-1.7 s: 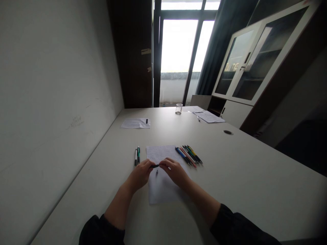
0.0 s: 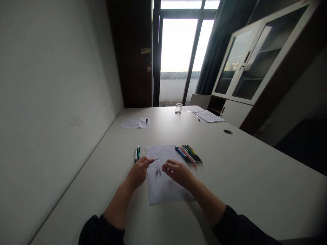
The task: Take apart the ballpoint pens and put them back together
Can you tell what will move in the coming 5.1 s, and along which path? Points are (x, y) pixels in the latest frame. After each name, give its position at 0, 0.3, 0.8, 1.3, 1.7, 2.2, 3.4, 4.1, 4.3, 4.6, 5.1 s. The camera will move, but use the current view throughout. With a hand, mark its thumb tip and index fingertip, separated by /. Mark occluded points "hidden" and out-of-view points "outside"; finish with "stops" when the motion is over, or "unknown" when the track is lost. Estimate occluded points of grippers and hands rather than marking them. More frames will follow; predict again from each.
black pen barrel: (150, 162) (152, 165) (152, 165) (152, 163) (152, 164) (155, 167) (162, 167) (169, 158) (169, 158) (169, 157) (173, 155)
thin pen ink refill: (156, 160) (159, 164) (161, 162) (170, 159) (167, 170) (164, 174) stops
left hand: (148, 165)/(156, 160) (151, 167)/(159, 164) (150, 167)/(158, 163) (149, 166)/(157, 162) (150, 166)/(155, 164) (154, 169)/(158, 167) (156, 168)/(159, 160) (155, 166)/(156, 157) stops
right hand: (164, 170)/(163, 169) (164, 166)/(162, 163) (168, 161)/(167, 164) (179, 159)/(177, 160) (171, 175)/(167, 175) (169, 174)/(165, 172) (169, 170)/(168, 169) (168, 169)/(168, 168) (169, 169)/(168, 168) (168, 169)/(168, 168) (172, 166)/(170, 165)

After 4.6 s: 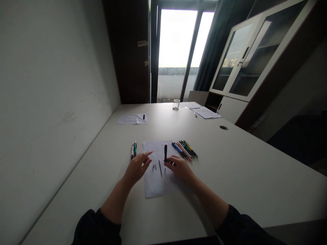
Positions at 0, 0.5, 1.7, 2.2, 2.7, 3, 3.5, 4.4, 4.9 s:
black pen barrel: (166, 152) (170, 150) (154, 155) (154, 155) (154, 155) (156, 157) (162, 161) (176, 161) (175, 165)
short black pen sleeve: hidden (168, 157) (173, 155) (170, 164) stops
left hand: (151, 160)/(152, 153) (151, 161)/(153, 154) (147, 157)/(149, 155) (147, 158)/(149, 155) (147, 158)/(149, 155) (149, 159)/(151, 156) (153, 163)/(155, 160) (146, 157)/(147, 157) (142, 156)/(143, 156)
right hand: (165, 164)/(164, 163) (168, 160)/(166, 160) (174, 159)/(172, 157) (171, 166)/(170, 164) (171, 168)/(170, 165) (171, 162)/(171, 157) (170, 163)/(168, 161) (184, 169)/(178, 166) (183, 173)/(176, 173)

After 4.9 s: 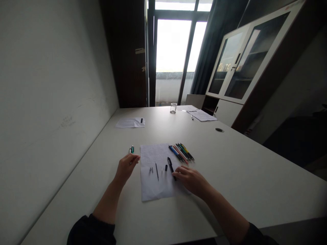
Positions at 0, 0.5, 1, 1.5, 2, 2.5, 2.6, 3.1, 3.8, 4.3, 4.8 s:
black pen barrel: (172, 167) (172, 169) (172, 169) (172, 169) (172, 169) (172, 169) (172, 169) (173, 167) (172, 160) (162, 172) (161, 172)
left hand: (139, 159)/(140, 159) (135, 157)/(137, 156) (129, 158)/(130, 154) (129, 159)/(128, 155) (129, 159)/(129, 156) (129, 159)/(130, 155) (129, 159)/(130, 156) (130, 159)/(130, 156) (136, 158)/(137, 153) (156, 174)/(160, 167) (157, 174)/(160, 171)
right hand: (179, 175)/(172, 175) (181, 171)/(176, 169) (181, 171)/(176, 169) (181, 171)/(176, 169) (180, 171)/(176, 170) (175, 175)/(171, 175) (174, 176)/(171, 176) (177, 176)/(173, 172) (178, 172)/(176, 168) (170, 177)/(170, 178) (169, 175)/(169, 173)

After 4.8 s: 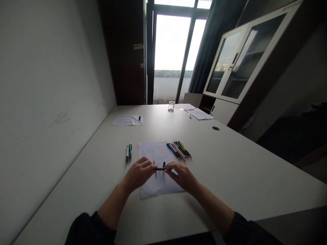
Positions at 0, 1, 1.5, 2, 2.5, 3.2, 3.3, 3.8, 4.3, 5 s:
black pen barrel: (159, 169) (151, 160) stops
small translucent pen insert: (160, 170) (160, 170) (160, 170) (160, 170) (159, 161) (160, 160) (160, 160) (160, 159) (160, 159) hidden
short black pen sleeve: (164, 165) (161, 159) (160, 160) (156, 159) stops
left hand: (156, 171)/(159, 168) (148, 163)/(153, 160) stops
right hand: (168, 172)/(167, 171) (166, 159)/(164, 157) (164, 161)/(163, 158) (159, 166)/(157, 159) (161, 163)/(160, 163) (162, 161)/(160, 160) (162, 161)/(160, 160) (162, 160)/(160, 160) stops

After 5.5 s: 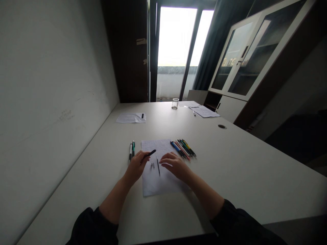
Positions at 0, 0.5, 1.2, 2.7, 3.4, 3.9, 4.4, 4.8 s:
small pen spring: (154, 165) (154, 165) (154, 165) (154, 165) (154, 165) (154, 165) (154, 165) (160, 154)
thin pen ink refill: (158, 167) (160, 171) (161, 165) (160, 156) (160, 156) (156, 152) stops
right hand: (162, 165)/(159, 164) (161, 170)/(161, 171) (163, 164)/(163, 166) (165, 158)/(164, 153) (162, 159)/(162, 159) (153, 168)/(152, 162) (155, 167)/(154, 164) (162, 154)/(163, 153)

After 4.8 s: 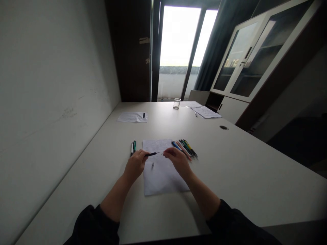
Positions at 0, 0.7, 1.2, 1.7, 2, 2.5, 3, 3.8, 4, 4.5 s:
silver pen tip cone: (152, 165) (152, 165) (152, 165) (152, 165) (152, 165) (160, 157) (161, 155) (160, 157) hidden hidden
right hand: (164, 153)/(165, 153) (165, 152)/(166, 152) (162, 155)/(163, 154) (160, 157)/(161, 153) (155, 166)/(152, 162) (161, 158)/(159, 158) (162, 155)/(162, 154) (161, 158)/(160, 156) stops

